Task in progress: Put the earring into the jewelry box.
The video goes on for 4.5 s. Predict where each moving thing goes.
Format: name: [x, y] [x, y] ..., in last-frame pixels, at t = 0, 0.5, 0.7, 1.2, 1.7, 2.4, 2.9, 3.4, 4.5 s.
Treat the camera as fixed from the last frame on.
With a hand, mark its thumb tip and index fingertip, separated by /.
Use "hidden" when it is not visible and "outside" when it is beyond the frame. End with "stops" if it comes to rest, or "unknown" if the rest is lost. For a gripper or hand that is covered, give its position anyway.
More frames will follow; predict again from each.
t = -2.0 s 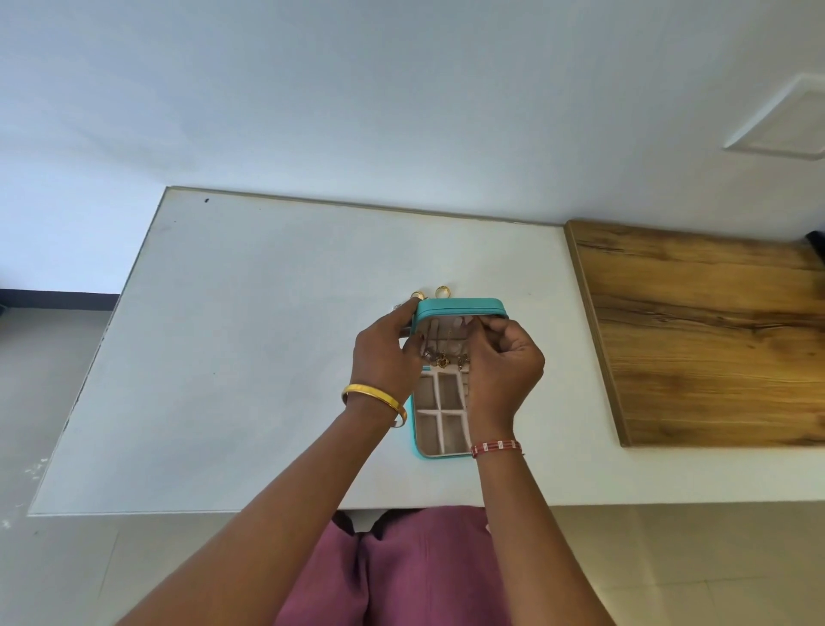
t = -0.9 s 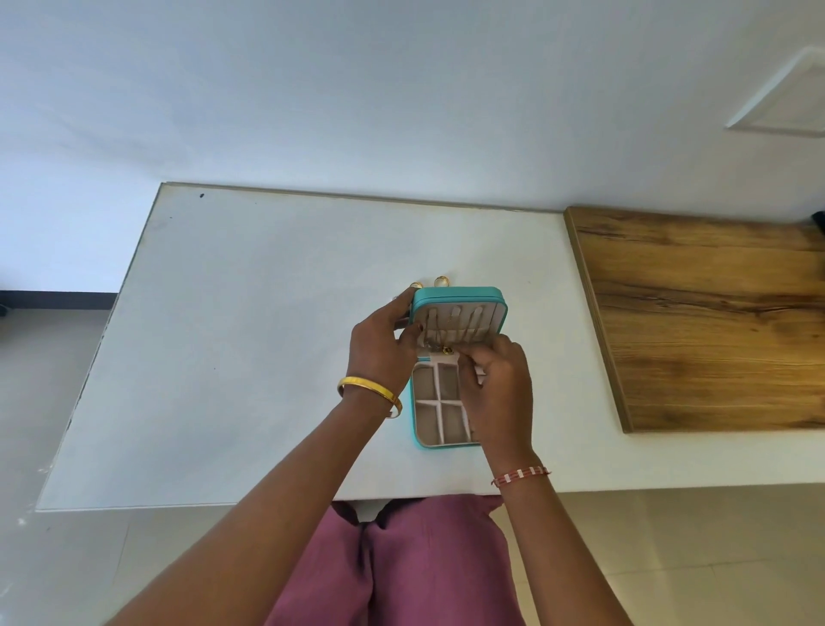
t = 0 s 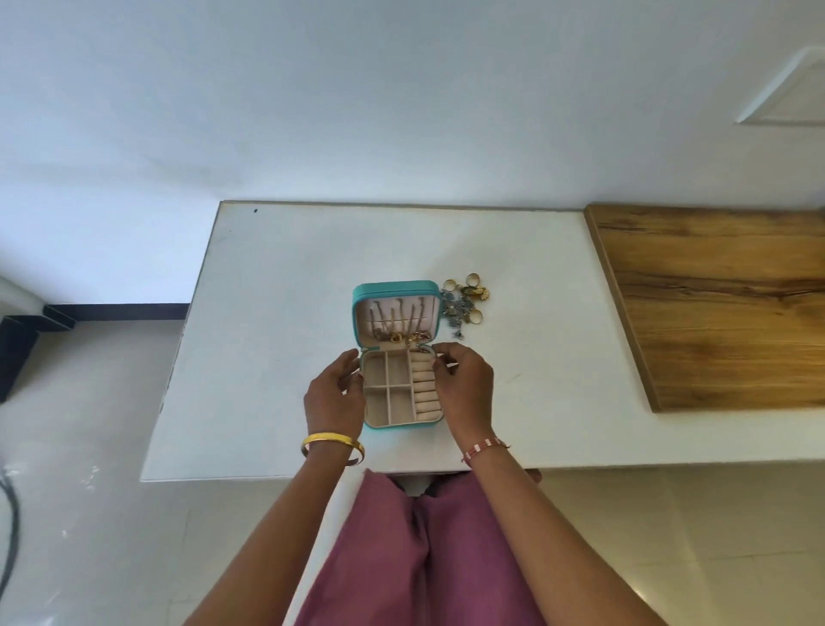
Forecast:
teal jewelry box: [398, 351] [346, 326] stops
gold ring: [474, 316] [474, 316] [474, 316] [476, 316] [450, 341] [374, 390] [364, 379] [370, 339] [373, 343]
left hand: [355, 376]/[356, 351] [308, 356]/[301, 335] [311, 363]/[314, 340] [403, 353]/[418, 335] [405, 365]/[411, 352] [359, 396]/[364, 382] [350, 380]/[354, 366] [307, 379]/[300, 357] [296, 373]/[297, 356]
right hand: [439, 360]/[433, 347] [391, 331]/[389, 321] [426, 334]/[421, 328] [477, 316]/[482, 308] [446, 342]/[446, 343] [379, 388]/[376, 373] [367, 379]/[367, 366] [379, 336]/[372, 330] [414, 341]/[403, 331]

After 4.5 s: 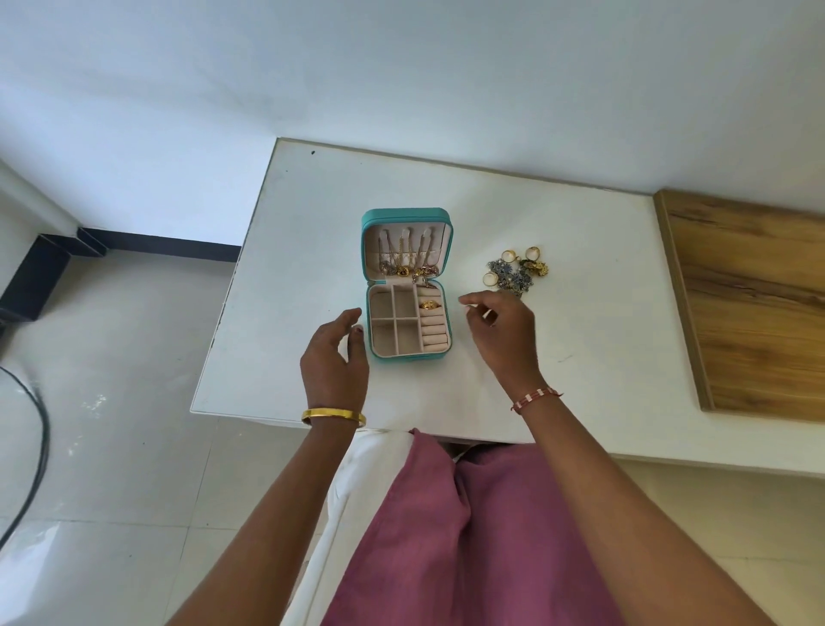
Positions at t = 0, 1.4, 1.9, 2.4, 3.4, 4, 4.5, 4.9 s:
gold ring: [491, 279] [476, 286] [470, 288] [430, 335] [401, 337] stops
gold ring: [509, 256] [510, 255] [502, 255] [467, 334] [428, 309] [428, 310] stops
left hand: [353, 325]/[355, 308] [463, 284]/[469, 281] [458, 287]/[463, 282] [421, 332]/[427, 330] [393, 340]/[399, 336] stops
right hand: [473, 308]/[461, 296] [522, 255]/[514, 251] [517, 252]/[512, 253] [474, 329]/[476, 329] [466, 318]/[449, 323] [436, 308]/[435, 307] [441, 317]/[436, 315] [448, 338]/[444, 333]

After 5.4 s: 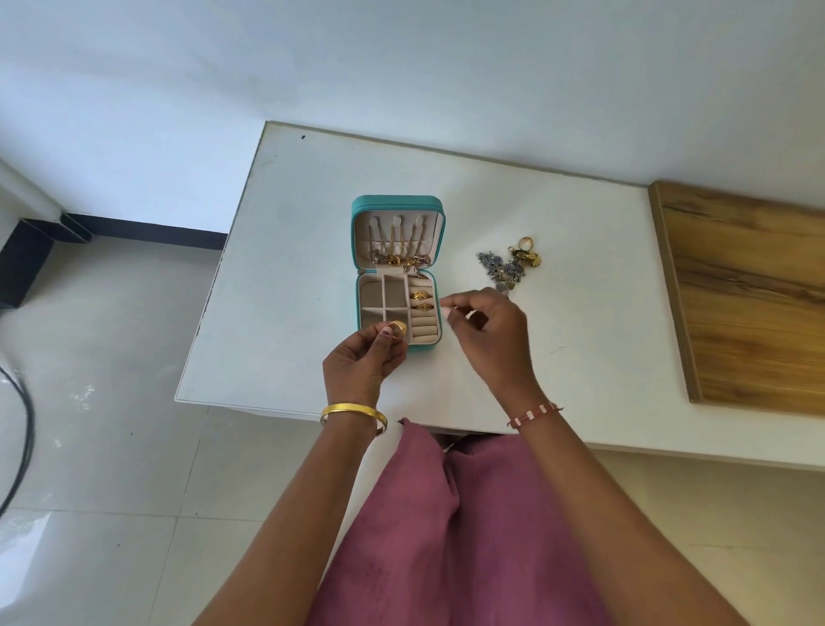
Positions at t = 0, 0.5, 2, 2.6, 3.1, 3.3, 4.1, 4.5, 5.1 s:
gold ring: [397, 329] [408, 329] [423, 316] stops
gold ring: [526, 243] [526, 243] [526, 243] [526, 243] [526, 243] [532, 246] [491, 293] [477, 319] [429, 322]
left hand: [389, 333]/[394, 327] [400, 334]/[401, 321] [356, 334]/[351, 317] [422, 315]/[434, 309] [498, 284]/[518, 279] [496, 282]/[518, 275] [475, 304]/[481, 297] [446, 328]/[453, 317] [351, 347]/[347, 338]
right hand: [450, 310]/[438, 300] [414, 329]/[412, 316] [446, 346]/[437, 338] [514, 301]/[507, 295] [537, 239]/[533, 225] [541, 243]/[528, 239] [499, 294]/[494, 286] [484, 321]/[480, 310] [438, 319]/[431, 316]

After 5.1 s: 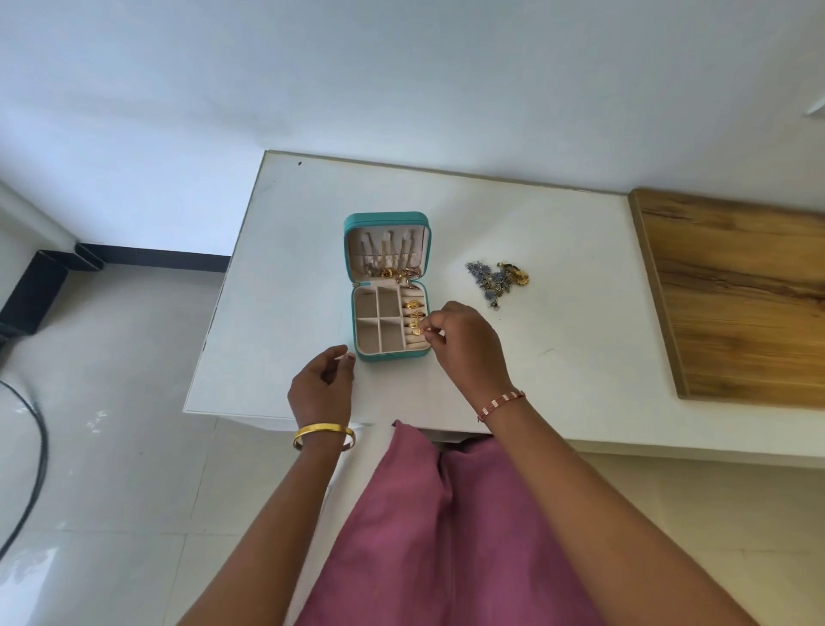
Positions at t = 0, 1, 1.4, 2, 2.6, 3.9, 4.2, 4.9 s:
gold earring with dark beads: [521, 278] [521, 278] [521, 278] [520, 278] [525, 300] [476, 350] [483, 344] [408, 339]
gold earring with dark beads: [509, 271] [509, 271] [509, 271] [509, 271] [521, 293] [457, 340] [453, 342] [358, 343]
left hand: [347, 356]/[344, 348] [349, 355]/[348, 347] [350, 353]/[361, 346] [470, 300]/[490, 300] [479, 324]/[494, 321] [457, 349]/[459, 336] [453, 350]/[453, 338] [360, 350]/[356, 333]
right hand: [429, 326]/[422, 324] [435, 349]/[421, 337] [451, 331]/[438, 322] [531, 284]/[527, 269] [535, 297]/[526, 307] [485, 346]/[479, 343] [489, 340]/[485, 338] [417, 336]/[408, 322]

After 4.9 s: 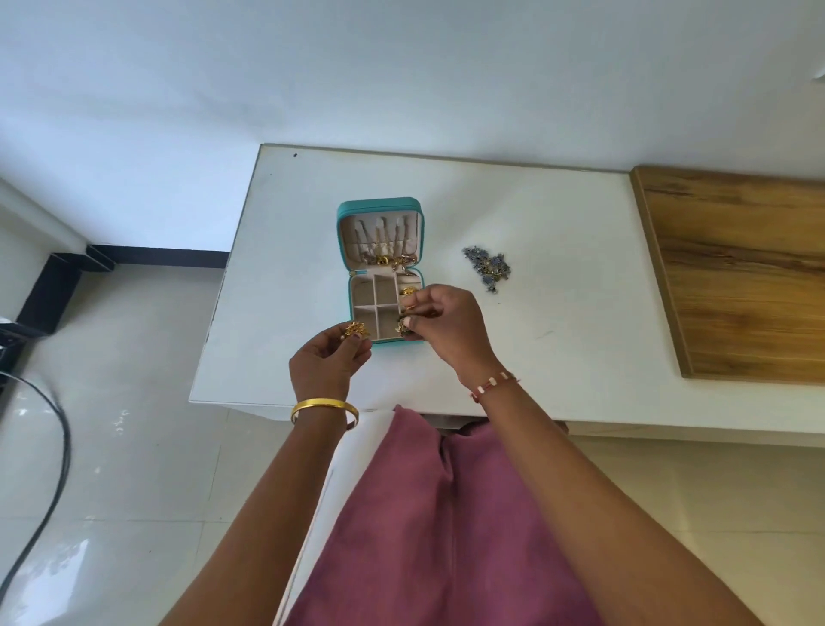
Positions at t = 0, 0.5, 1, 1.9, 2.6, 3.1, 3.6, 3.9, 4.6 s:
gold earring with dark beads: [355, 330] [355, 334] [384, 327] [386, 324] stops
silver dangling earring: [490, 280] [490, 280] [490, 280] [490, 280] [486, 280] [488, 316] [489, 329] [508, 301] [490, 298]
silver dangling earring: [498, 268] [498, 268] [498, 268] [498, 268] [498, 268] [498, 299] [497, 299] [500, 315] [511, 317]
small triangular earring: hidden hidden hidden hidden hidden [485, 297] [485, 297] [497, 320] [501, 349]
left hand: [356, 337]/[352, 320] [354, 339]/[350, 321] [384, 338]/[380, 320] [349, 338]/[358, 323] [452, 312]/[471, 302] [444, 347]/[459, 337] [446, 341]/[462, 332] [452, 335]/[470, 326] [478, 301]/[487, 268]
right hand: [413, 322]/[404, 309] [387, 305]/[378, 306] [392, 328]/[388, 315] [399, 304]/[384, 307] [483, 282]/[498, 289] [485, 338]/[485, 339] [492, 320]/[502, 328] [519, 283]/[518, 287] [494, 286]/[502, 287]

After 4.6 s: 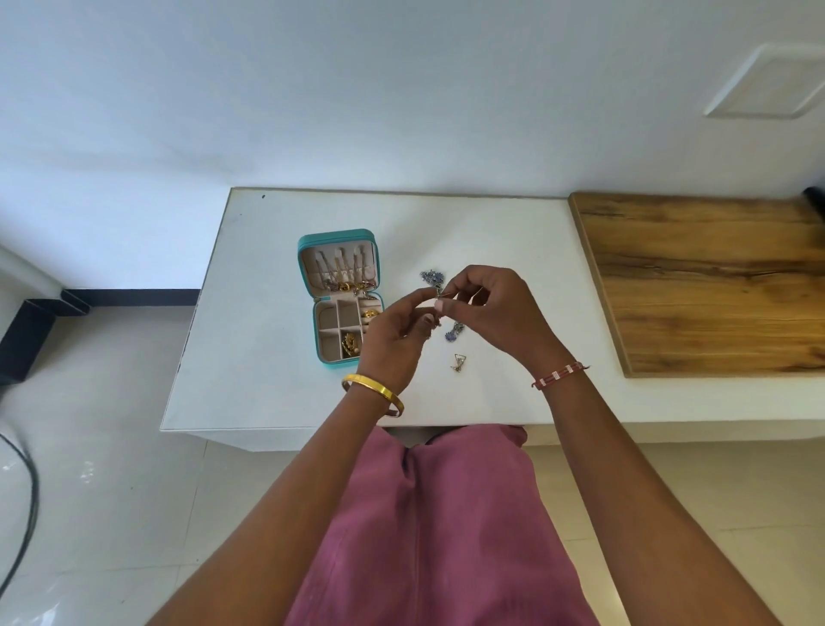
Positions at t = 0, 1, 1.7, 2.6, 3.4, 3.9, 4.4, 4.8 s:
silver dangling earring: [436, 314] [409, 353] [314, 339] [288, 337] [316, 337] [318, 349] [316, 329] [322, 345]
silver dangling earring: [455, 329] [448, 327] [365, 311] [335, 337] hidden hidden [320, 350] [320, 350]
left hand: [425, 317]/[432, 287] [409, 338]/[419, 332] [310, 331]/[315, 324] [288, 331]/[294, 324] [316, 335]/[319, 330] [314, 339]/[316, 326] [290, 363]/[300, 349] [294, 361]/[304, 348]
right hand: [437, 303]/[444, 303] [446, 323]/[443, 319] [371, 306]/[364, 298] [334, 325]/[328, 320] [324, 331]/[319, 314] [323, 333]/[318, 322] [331, 316]/[327, 308] [339, 336]/[329, 330]

